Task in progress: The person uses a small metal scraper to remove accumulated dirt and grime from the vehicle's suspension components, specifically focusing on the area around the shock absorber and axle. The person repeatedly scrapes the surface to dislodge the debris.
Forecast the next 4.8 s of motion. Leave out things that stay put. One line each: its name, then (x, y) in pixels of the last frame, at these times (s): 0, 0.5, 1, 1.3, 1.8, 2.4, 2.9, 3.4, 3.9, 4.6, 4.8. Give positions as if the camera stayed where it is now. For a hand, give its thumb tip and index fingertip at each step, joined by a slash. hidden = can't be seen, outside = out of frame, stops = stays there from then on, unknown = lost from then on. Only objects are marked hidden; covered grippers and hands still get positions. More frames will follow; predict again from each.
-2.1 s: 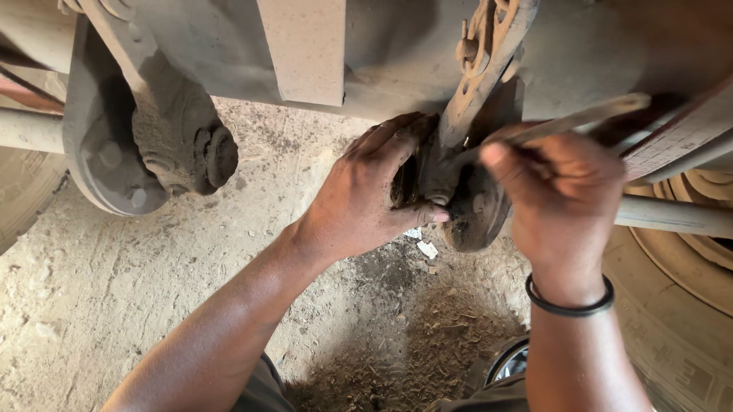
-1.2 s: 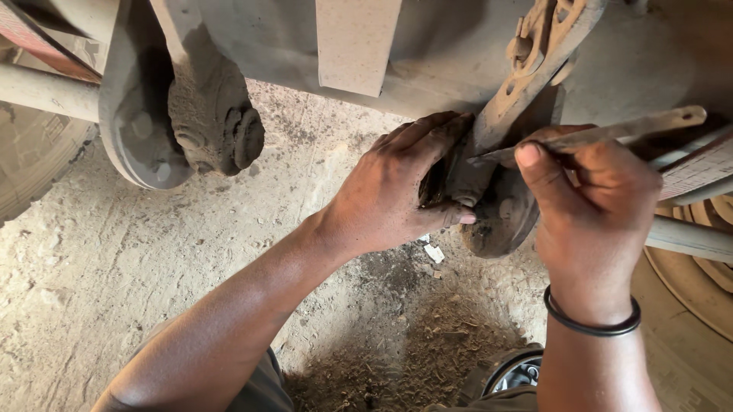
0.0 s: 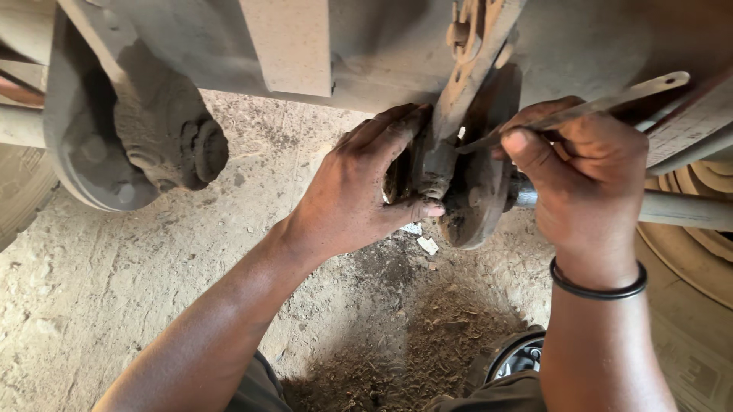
thin flat metal scraper blade: (570, 113) (586, 108) (586, 120) (557, 118) (515, 147) (572, 118) (580, 115) (606, 131) (549, 144) (591, 151) (589, 154)
right hand: (513, 143)/(511, 144) (524, 133)/(524, 139) (522, 131)/(518, 138) (503, 143)/(499, 148) (502, 135)/(500, 146) (518, 143)/(514, 151) (528, 127)/(530, 155) (532, 126)/(539, 169) (518, 136)/(524, 143) (525, 125)/(526, 143) (539, 128)/(527, 158)

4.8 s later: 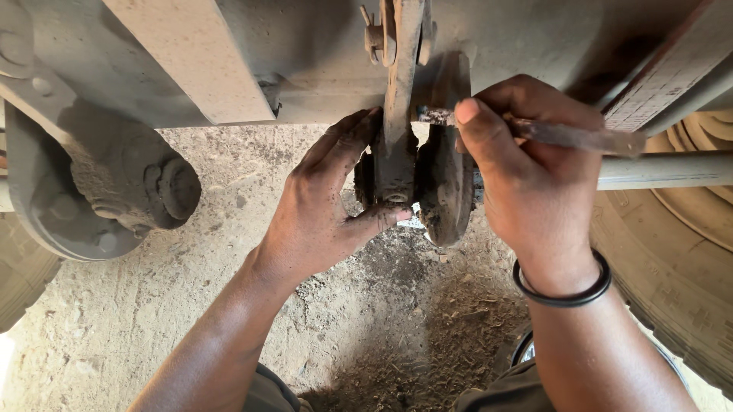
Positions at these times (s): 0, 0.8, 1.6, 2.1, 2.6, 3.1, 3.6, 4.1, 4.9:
thin flat metal scraper blade: (530, 129) (489, 130) (500, 126) (497, 124) (509, 137) (501, 167) (531, 177) (534, 187) (474, 155)
right hand: (471, 113)/(471, 144) (439, 121)/(446, 138) (432, 101)/(445, 137) (437, 130)/(448, 149) (468, 142)/(465, 149) (467, 148)/(464, 187) (477, 136)/(476, 173) (471, 148)/(470, 158) (433, 125)/(438, 152)

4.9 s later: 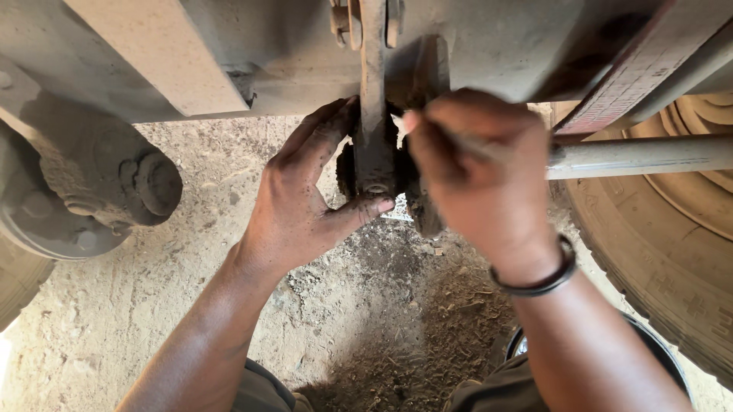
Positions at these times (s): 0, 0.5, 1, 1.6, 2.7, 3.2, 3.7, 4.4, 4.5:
thin flat metal scraper blade: (455, 138) (504, 113) (494, 131) (483, 132) (464, 126) (466, 130) (470, 113) (453, 110) (448, 115)
right hand: (412, 108)/(417, 137) (460, 114)/(472, 151) (455, 128)/(461, 163) (447, 110)/(450, 155) (434, 113)/(447, 151) (431, 129)/(441, 154) (462, 99)/(466, 134) (431, 102)/(438, 131) (434, 120)/(438, 142)

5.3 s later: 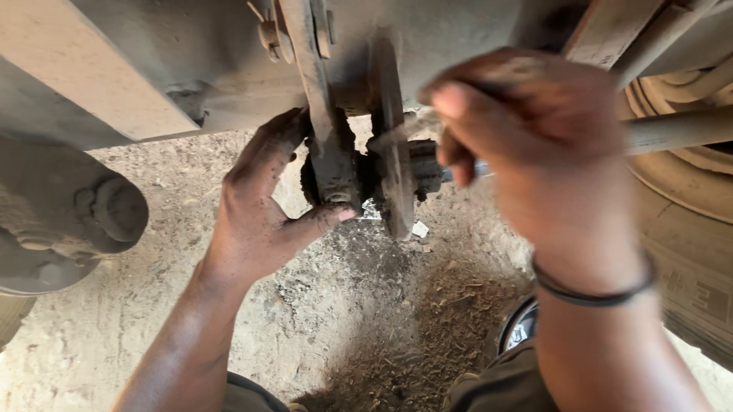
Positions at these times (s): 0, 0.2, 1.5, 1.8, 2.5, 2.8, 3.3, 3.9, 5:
thin flat metal scraper blade: (452, 105) (517, 201) (359, 142) (349, 143) (349, 141) (349, 139) hidden hidden (361, 215)
left hand: (352, 213)/(317, 139) (347, 216)/(310, 135) (343, 221)/(315, 125) (341, 222)/(307, 122) (346, 219)/(313, 126) (347, 214)/(315, 126) (347, 218)/(307, 118) (345, 221)/(302, 113) (348, 208)/(311, 114)
right hand: (474, 114)/(459, 124) (551, 227)/(509, 218) (384, 164)/(370, 171) (382, 156)/(366, 164) (386, 145)/(363, 151) (390, 142)/(365, 148) (394, 144)/(367, 151) (410, 175)/(391, 183) (385, 202)/(377, 211)

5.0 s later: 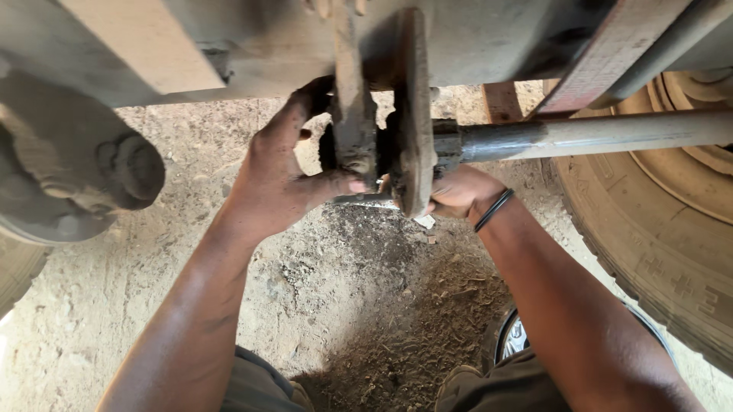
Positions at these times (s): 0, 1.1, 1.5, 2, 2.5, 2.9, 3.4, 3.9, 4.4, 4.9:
thin flat metal scraper blade: (376, 198) (412, 229) (407, 222) (376, 213) (377, 216) (382, 214) (376, 193) (378, 185) (377, 198) (378, 188)
left hand: (366, 184)/(336, 83) (363, 170)/(356, 74) (371, 171)/(361, 78) (360, 169)/(349, 73) (362, 173)/(352, 80) (366, 172)/(355, 83) (364, 172)/(353, 82) (363, 172)/(350, 82) (364, 176)/(355, 92) (361, 175)/(354, 88)
right hand: (400, 187)/(391, 196) (425, 247)/(423, 243) (422, 237)/(413, 239) (382, 217)/(377, 216) (383, 225)/(376, 218) (385, 232)/(379, 224) (377, 201)/(375, 183) (374, 198)/(371, 182) (372, 205)/(359, 205) (375, 177)/(365, 193)

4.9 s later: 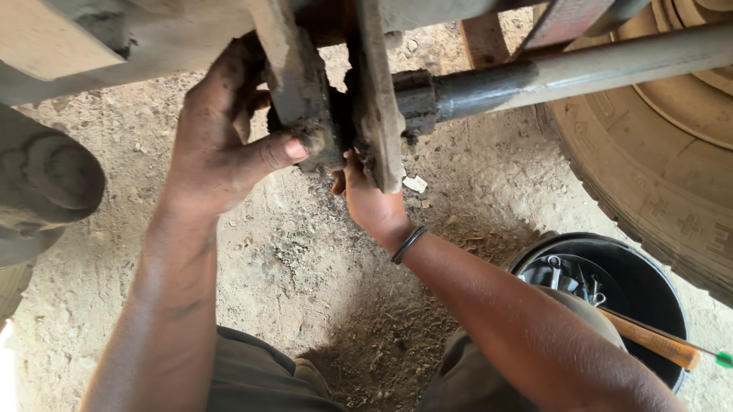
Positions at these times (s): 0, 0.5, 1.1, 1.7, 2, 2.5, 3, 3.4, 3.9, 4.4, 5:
left hand: (308, 149)/(288, 48) (311, 148)/(288, 37) stops
right hand: (346, 155)/(338, 173) (344, 178)/(339, 174) (358, 161)/(352, 184) (358, 183)/(357, 215) (353, 169)/(353, 191) (355, 183)/(354, 212) (354, 186)/(357, 226) (352, 180)/(353, 215) (357, 184)/(360, 222) (359, 182)/(361, 226) (358, 178)/(360, 230)

